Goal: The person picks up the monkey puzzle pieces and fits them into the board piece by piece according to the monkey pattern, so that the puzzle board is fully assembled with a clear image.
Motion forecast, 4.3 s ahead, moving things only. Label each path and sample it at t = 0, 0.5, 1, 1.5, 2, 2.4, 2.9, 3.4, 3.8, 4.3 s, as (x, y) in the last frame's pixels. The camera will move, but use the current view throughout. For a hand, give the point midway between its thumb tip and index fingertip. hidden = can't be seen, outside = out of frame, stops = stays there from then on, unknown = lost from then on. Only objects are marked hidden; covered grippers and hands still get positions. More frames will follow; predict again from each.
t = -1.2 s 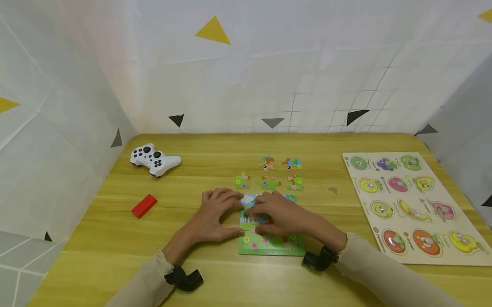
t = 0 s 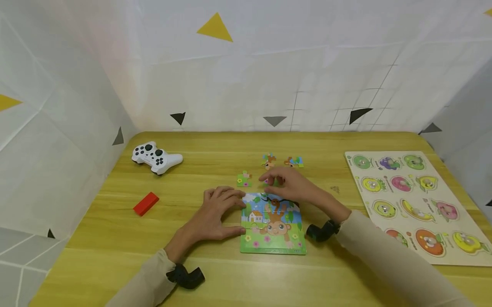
puzzle piece with monkey's head and eye: (270, 160) (270, 160) (270, 160) (269, 160) (268, 159) (269, 156) (269, 157) (272, 156) (274, 167) (276, 191)
right hand: (267, 186) (272, 178) (280, 161) (274, 158) (273, 159) (273, 156) (274, 151) (278, 147) (282, 156) (283, 180)

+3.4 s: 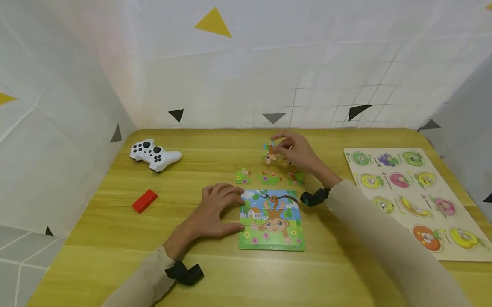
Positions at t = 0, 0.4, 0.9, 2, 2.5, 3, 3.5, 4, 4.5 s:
puzzle piece with monkey's head and eye: (271, 153) (272, 164) (275, 188) (273, 216) (271, 219) stops
right hand: (277, 144) (281, 153) (281, 177) (274, 209) (272, 217) (272, 221) (272, 221) (281, 201) (297, 168)

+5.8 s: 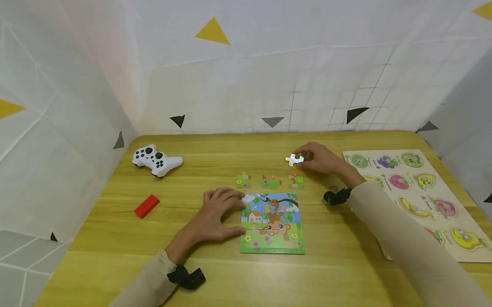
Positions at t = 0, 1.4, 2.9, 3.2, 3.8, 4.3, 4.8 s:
puzzle piece with monkey's ear and blue sky: (295, 159) (298, 170) (289, 215) (288, 217) (290, 219) stops
right hand: (300, 160) (303, 167) (289, 217) (288, 216) (287, 223) stops

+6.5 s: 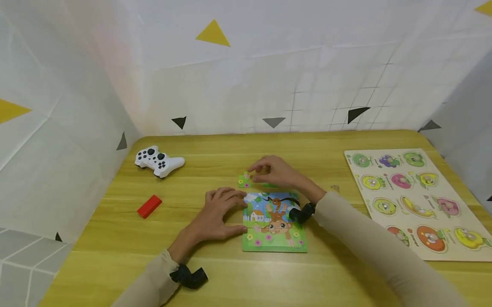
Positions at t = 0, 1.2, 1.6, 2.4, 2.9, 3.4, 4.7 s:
green puzzle piece with yellow and pink flowers: (245, 181) (245, 177) (248, 178) (255, 196) (256, 231) (255, 236) (254, 237)
right hand: (256, 176) (250, 176) (252, 170) (262, 189) (260, 221) (259, 229) (259, 240)

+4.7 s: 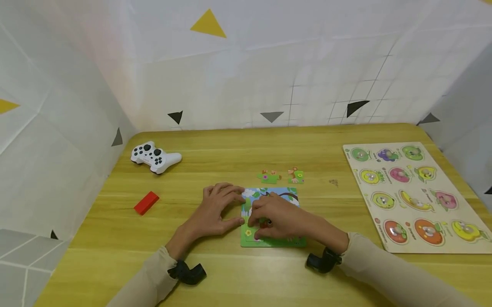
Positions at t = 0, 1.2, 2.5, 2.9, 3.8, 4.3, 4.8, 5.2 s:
right hand: (258, 235) (274, 181) (271, 176) (271, 178) (271, 178) (272, 180) (271, 174) (276, 179)

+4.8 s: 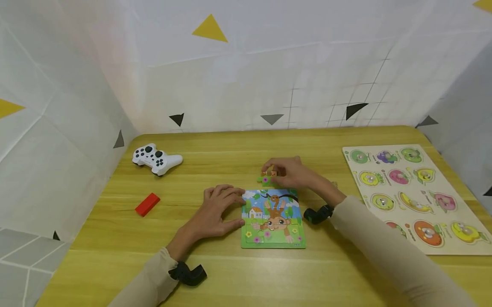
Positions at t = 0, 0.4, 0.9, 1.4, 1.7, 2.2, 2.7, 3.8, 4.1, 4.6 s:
green puzzle piece with pink flower and monkey's chin: (268, 177) (273, 183) (272, 212) (273, 231) (273, 232) stops
right hand: (271, 176) (276, 180) (274, 209) (275, 226) (275, 229) (273, 231) (273, 238) (300, 181) stops

